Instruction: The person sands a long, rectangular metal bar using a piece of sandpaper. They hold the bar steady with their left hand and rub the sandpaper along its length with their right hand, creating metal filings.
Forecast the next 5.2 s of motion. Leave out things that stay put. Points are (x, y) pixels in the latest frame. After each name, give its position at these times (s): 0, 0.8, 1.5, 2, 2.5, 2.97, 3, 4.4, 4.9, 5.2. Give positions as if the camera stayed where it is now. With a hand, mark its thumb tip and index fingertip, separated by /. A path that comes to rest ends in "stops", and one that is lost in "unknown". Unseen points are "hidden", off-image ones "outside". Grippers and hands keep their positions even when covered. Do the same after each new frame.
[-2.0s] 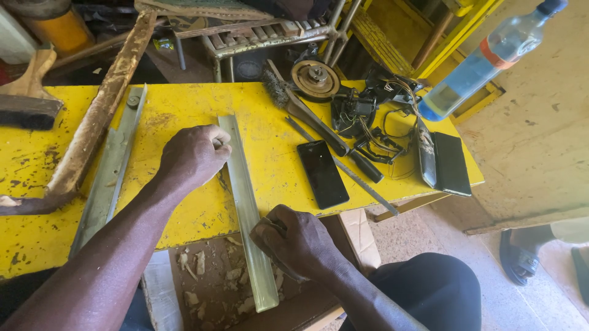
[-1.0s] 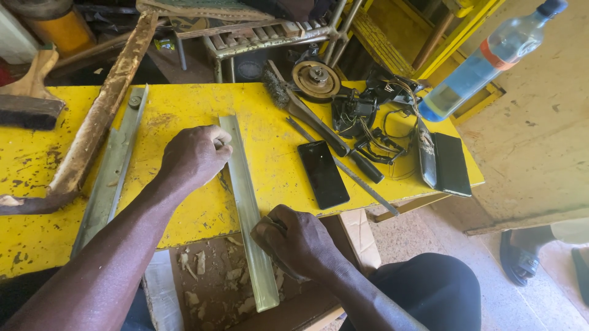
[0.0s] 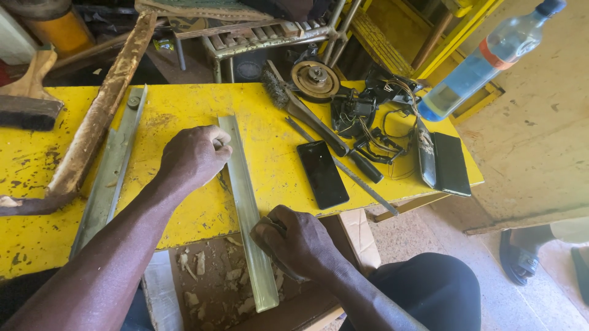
worn wooden stick with bent end: (99, 112) (99, 112) (99, 112) (99, 112) (99, 112) (99, 112) (99, 112) (98, 112) (74, 127) (59, 129)
metal channel rail with roller: (111, 171) (111, 171) (111, 171) (111, 171) (111, 171) (111, 171) (111, 171) (113, 192) (77, 206) (63, 200)
left hand: (227, 148)/(228, 144) (241, 163)/(252, 150) (242, 163)/(248, 162) (243, 163)/(248, 161) (243, 162)/(248, 161) (243, 162)/(247, 161) (243, 162)/(248, 161) (143, 153)/(116, 139) (111, 170)/(81, 154) (99, 161)/(63, 153)

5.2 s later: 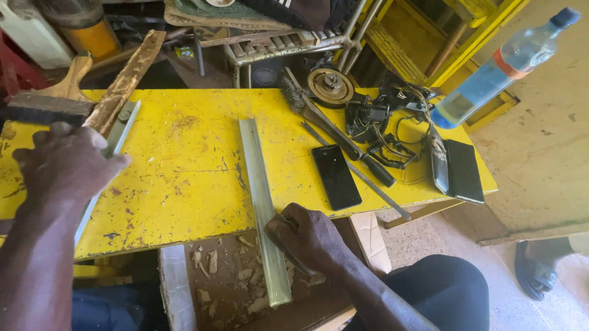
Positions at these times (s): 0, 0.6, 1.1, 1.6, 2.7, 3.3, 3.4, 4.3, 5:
piece of sandpaper: (289, 253) (290, 253) (292, 258) (290, 258) (281, 256) stops
left hand: (128, 157)/(96, 150) (259, 166)/(233, 169) (257, 172)/(234, 184) (254, 170)/(237, 179) (249, 172)/(234, 184) stops
right hand: (273, 223)/(285, 232) (277, 225)/(287, 230) (275, 226)/(300, 243) (272, 227)/(298, 243) (267, 228)/(286, 241) (265, 230)/(279, 240) (264, 232)/(274, 239) (264, 232)/(270, 234) (262, 233)/(271, 240)

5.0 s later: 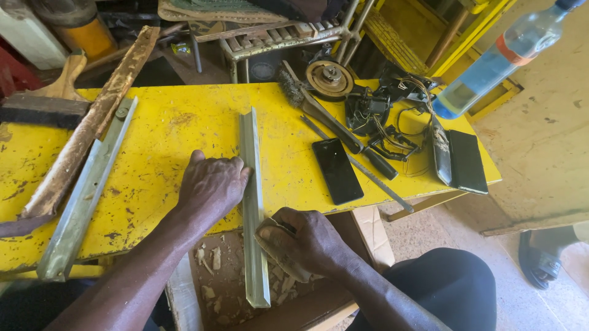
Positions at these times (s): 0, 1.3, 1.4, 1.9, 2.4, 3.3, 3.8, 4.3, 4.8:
piece of sandpaper: (281, 255) (277, 255) (277, 257) (276, 260) stops
right hand: (264, 230)/(273, 236) (264, 233)/(272, 234) (265, 234)/(280, 242) (264, 233)/(268, 235) (264, 232)/(269, 235) (263, 229)/(269, 236) (258, 241)/(256, 234) stops

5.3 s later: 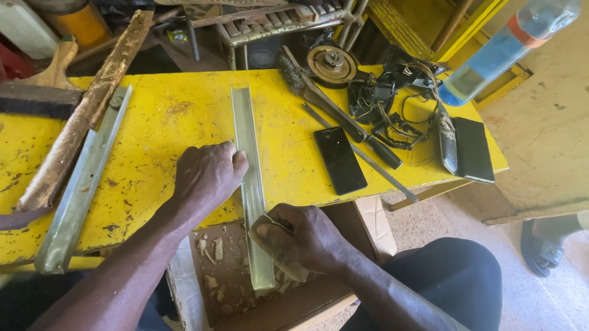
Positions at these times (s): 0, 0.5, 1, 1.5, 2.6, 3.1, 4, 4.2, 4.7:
long metal angle bar: (252, 187) (254, 188) (253, 188) (254, 188) (258, 193) (259, 195) (262, 192) (266, 186) (262, 176)
piece of sandpaper: (276, 252) (276, 248) (277, 251) (271, 268) (276, 269) (276, 268) (280, 264) (287, 256) (285, 263)
left hand: (239, 151)/(229, 172) (243, 152)/(229, 172) (244, 153)/(229, 172) (243, 151)/(229, 174) (250, 154)/(230, 174) (252, 156)/(235, 168) (253, 158)/(238, 168) (259, 170)/(245, 160) (258, 204)/(252, 171)
right hand: (264, 227)/(270, 231) (262, 223)/(274, 229) (263, 226)/(265, 230) (255, 249)/(269, 255) (259, 248)/(266, 256) (259, 250)/(268, 256) (265, 243)/(284, 253) (270, 233)/(294, 246) (271, 243)/(292, 250)

